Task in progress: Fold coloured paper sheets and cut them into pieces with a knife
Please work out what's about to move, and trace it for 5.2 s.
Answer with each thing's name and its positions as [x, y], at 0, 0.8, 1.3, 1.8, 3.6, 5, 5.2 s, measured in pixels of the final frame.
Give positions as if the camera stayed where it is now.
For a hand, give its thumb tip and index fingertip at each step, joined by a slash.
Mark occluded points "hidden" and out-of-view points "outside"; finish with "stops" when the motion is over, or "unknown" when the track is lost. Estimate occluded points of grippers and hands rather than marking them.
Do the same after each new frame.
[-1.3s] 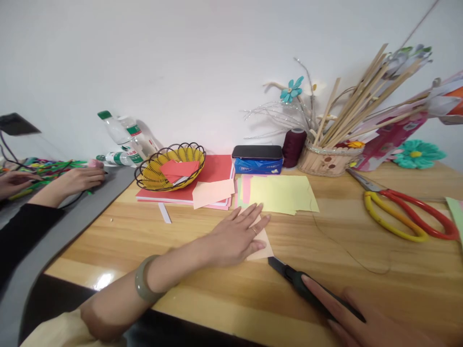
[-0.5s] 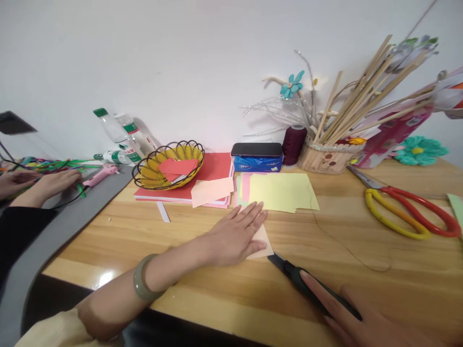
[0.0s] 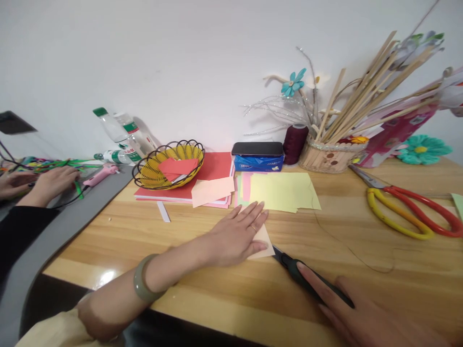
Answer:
dark green utility knife: hidden [304, 268] [303, 267] [299, 260] [286, 233] hidden hidden
folded peach paper: hidden [261, 242] [259, 237] [259, 237] hidden [213, 189] [223, 190]

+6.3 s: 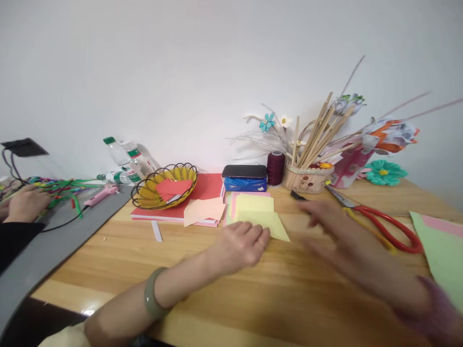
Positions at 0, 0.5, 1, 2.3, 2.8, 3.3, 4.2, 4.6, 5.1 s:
yellow paper sheet: [263, 225] [267, 257] [268, 267] [262, 262] [263, 263] [266, 267] [267, 265] [265, 245] [269, 245]
left hand: [261, 235]/[266, 230] [251, 262]/[240, 277] [241, 261]/[243, 251] [236, 270]/[244, 263] [243, 274]/[243, 270] [247, 273]/[243, 264] [243, 258]/[238, 258] [246, 243]/[238, 246] [248, 243]/[240, 244]
right hand: [312, 229]/[303, 202] [288, 267]/[286, 275] [282, 266]/[282, 251] unknown

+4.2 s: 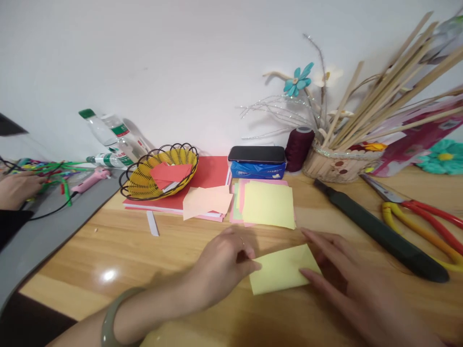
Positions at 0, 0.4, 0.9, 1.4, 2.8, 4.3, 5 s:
yellow paper sheet: [284, 269] [286, 249] [292, 252] [294, 253] [286, 265] stops
left hand: [255, 263]/[250, 264] [262, 250]/[251, 252] [266, 253]/[254, 251] [268, 254]/[254, 252] [259, 266]/[255, 267] [262, 272]/[273, 269] [260, 270]/[273, 265]
right hand: [305, 266]/[296, 233] [304, 239]/[298, 247] [314, 237]/[311, 248] [314, 237]/[312, 245] [297, 241]/[300, 257] [298, 246]/[302, 243] outside/[260, 298]

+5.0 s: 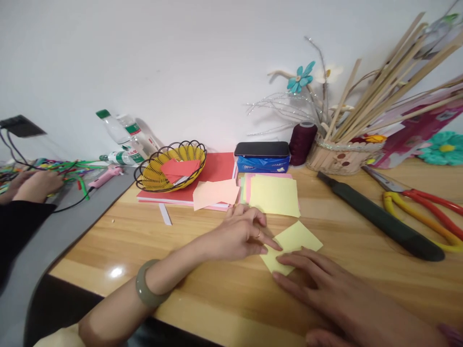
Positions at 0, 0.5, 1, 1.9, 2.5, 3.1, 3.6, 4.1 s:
dark green utility knife: [379, 217] [379, 217] [379, 217] [379, 217] [379, 217] [352, 198] [330, 202] [328, 249]
yellow paper sheet: [292, 248] [297, 244] [290, 248] [294, 241] [299, 263] [283, 233] [263, 209] [262, 215]
left hand: [268, 253]/[280, 249] [270, 279]/[281, 265] [259, 292]/[283, 277] [289, 282]/[304, 268] [266, 268]/[283, 269] [277, 238]/[269, 233] [262, 205]/[274, 196] [264, 211]/[271, 202]
right hand: [305, 339]/[269, 276] [305, 341]/[271, 281] [331, 325]/[308, 261] [334, 305]/[311, 249] [351, 265]/[335, 229] [366, 210]/[365, 197] [333, 210]/[319, 185] [343, 260]/[314, 235]

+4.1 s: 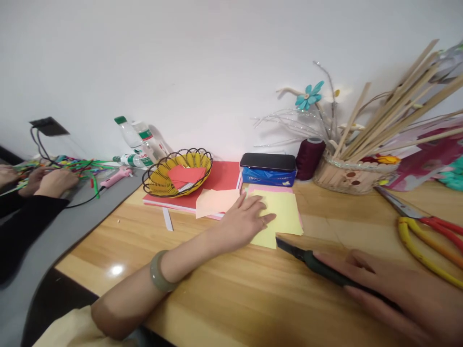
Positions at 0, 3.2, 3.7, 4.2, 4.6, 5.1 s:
dark green utility knife: [333, 275] hidden hidden [310, 275] [308, 269] [305, 263]
left hand: [266, 225]/[273, 216] [274, 237]/[270, 208] unknown

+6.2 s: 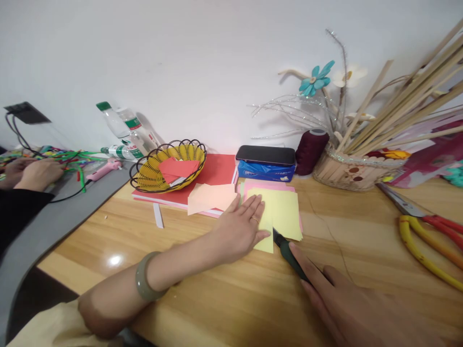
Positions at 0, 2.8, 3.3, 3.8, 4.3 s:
dark green utility knife: [297, 262] hidden hidden hidden [295, 235]

